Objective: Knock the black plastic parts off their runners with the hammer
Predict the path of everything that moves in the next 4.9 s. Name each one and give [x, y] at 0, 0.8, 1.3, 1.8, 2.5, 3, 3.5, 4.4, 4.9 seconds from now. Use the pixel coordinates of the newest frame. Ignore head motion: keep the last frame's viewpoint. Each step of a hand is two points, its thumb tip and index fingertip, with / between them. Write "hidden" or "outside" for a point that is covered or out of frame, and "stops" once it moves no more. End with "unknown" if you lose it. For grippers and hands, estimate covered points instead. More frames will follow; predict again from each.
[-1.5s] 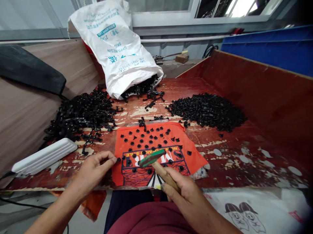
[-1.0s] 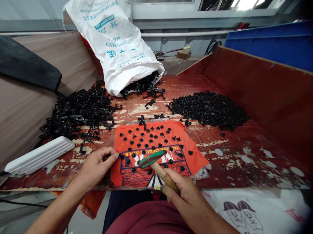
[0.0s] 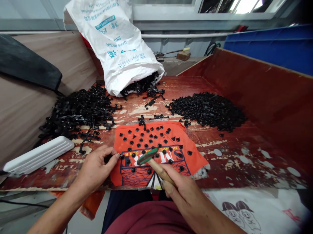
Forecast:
green-headed hammer with wooden handle: [157, 168] [132, 155] [129, 152] [129, 158] [148, 148] [155, 158] [152, 161] [138, 162] [143, 159]
large black plastic runner with parts: [112, 157] [110, 157] [109, 158] [109, 156] [106, 161] [113, 166] [115, 163] [115, 164] [117, 175]
left hand: [118, 154]/[115, 163] [116, 154]/[113, 156] [115, 154]/[111, 156] [115, 154]/[112, 156] [114, 156]/[113, 163] [123, 161]/[119, 168] [126, 161]/[121, 167] [125, 160]/[122, 166] unknown
right hand: [165, 179]/[151, 163] [146, 167]/[132, 148] [145, 165]/[129, 145] [146, 169]/[129, 149] [158, 160]/[146, 137] [166, 169]/[154, 149] [163, 171]/[149, 153] [151, 173]/[138, 152] [140, 176]/[143, 172]

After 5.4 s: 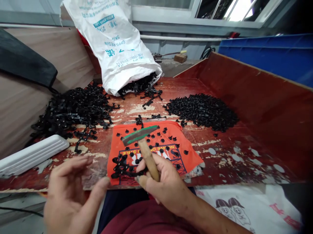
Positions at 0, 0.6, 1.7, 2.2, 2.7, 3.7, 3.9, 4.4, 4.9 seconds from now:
green-headed hammer with wooden handle: [146, 153] [140, 179] [142, 181] [160, 165] [158, 166] [157, 166] [152, 159] [135, 155] [132, 153]
large black plastic runner with parts: [124, 167] [123, 184] [131, 201] [102, 167] [108, 157] [112, 157] [114, 154] [112, 155] [111, 155]
left hand: [105, 175]/[87, 161] [118, 175]/[121, 171] [139, 200]/[138, 200] [115, 163]/[112, 161] [118, 154]/[109, 160] [120, 153]/[111, 159] [121, 153]/[112, 159] [121, 152]/[110, 158] [118, 154]/[112, 158]
right hand: [139, 181]/[140, 172] [136, 206]/[133, 196] [140, 196]/[136, 196] [159, 179]/[150, 164] [158, 179]/[151, 169] [158, 177]/[149, 164] [159, 171]/[149, 155] [147, 168]/[133, 148] [144, 164]/[128, 147]

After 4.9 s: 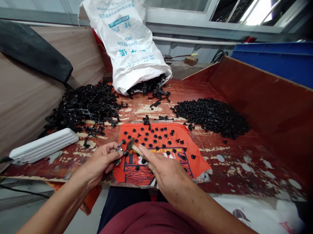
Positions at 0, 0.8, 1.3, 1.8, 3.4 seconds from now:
green-headed hammer with wooden handle: [140, 152] [137, 153] [136, 154] [136, 155] [155, 141]

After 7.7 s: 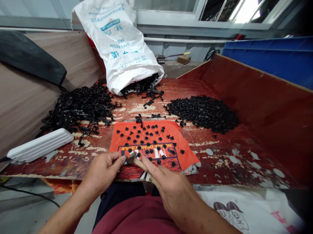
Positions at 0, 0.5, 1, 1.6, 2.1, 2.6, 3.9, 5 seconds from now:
green-headed hammer with wooden handle: [141, 165] [138, 165] [146, 157] [152, 163] [142, 156] [126, 159] [176, 214] [176, 197]
large black plastic runner with parts: hidden [122, 161] [124, 160] [114, 170] [106, 176] [86, 191] [120, 158] [130, 153]
right hand: [157, 178]/[142, 157] [156, 177]/[141, 157] [156, 172]/[144, 149] [161, 175]/[148, 155] [148, 166]/[146, 167] [136, 162]/[134, 163] [189, 228]/[188, 233] [184, 206]/[167, 188]

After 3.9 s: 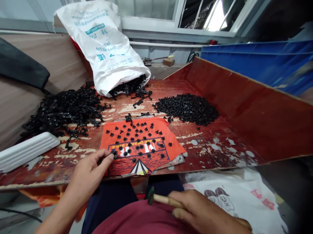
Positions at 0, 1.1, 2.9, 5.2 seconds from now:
green-headed hammer with wooden handle: [166, 201] [164, 182] [159, 146] [123, 140]
large black plastic runner with parts: [111, 155] [120, 149] [111, 141] [107, 140]
left hand: [114, 155]/[111, 163] [124, 152]/[121, 161] [115, 140]/[111, 146] [113, 140]/[109, 147]
right hand: [178, 211]/[178, 216] [170, 189]/[155, 176] [165, 159]/[156, 148] [136, 146]/[123, 132]

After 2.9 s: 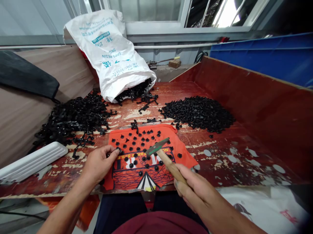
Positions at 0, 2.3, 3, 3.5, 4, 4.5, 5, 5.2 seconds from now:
green-headed hammer with wooden handle: [167, 161] [128, 152] [162, 145] [175, 153] [167, 141] [152, 137] [145, 137] [144, 139]
small black plastic runner with parts: [134, 125] [134, 125] [134, 125] [134, 125] [106, 118] [100, 132] [109, 140] [110, 142]
right hand: [174, 178]/[164, 162] [142, 159]/[128, 144] [171, 152]/[159, 140] [181, 160]/[174, 162] [172, 146]/[163, 146] [154, 139]/[149, 143] [150, 140]/[146, 144] [150, 142]/[148, 147]

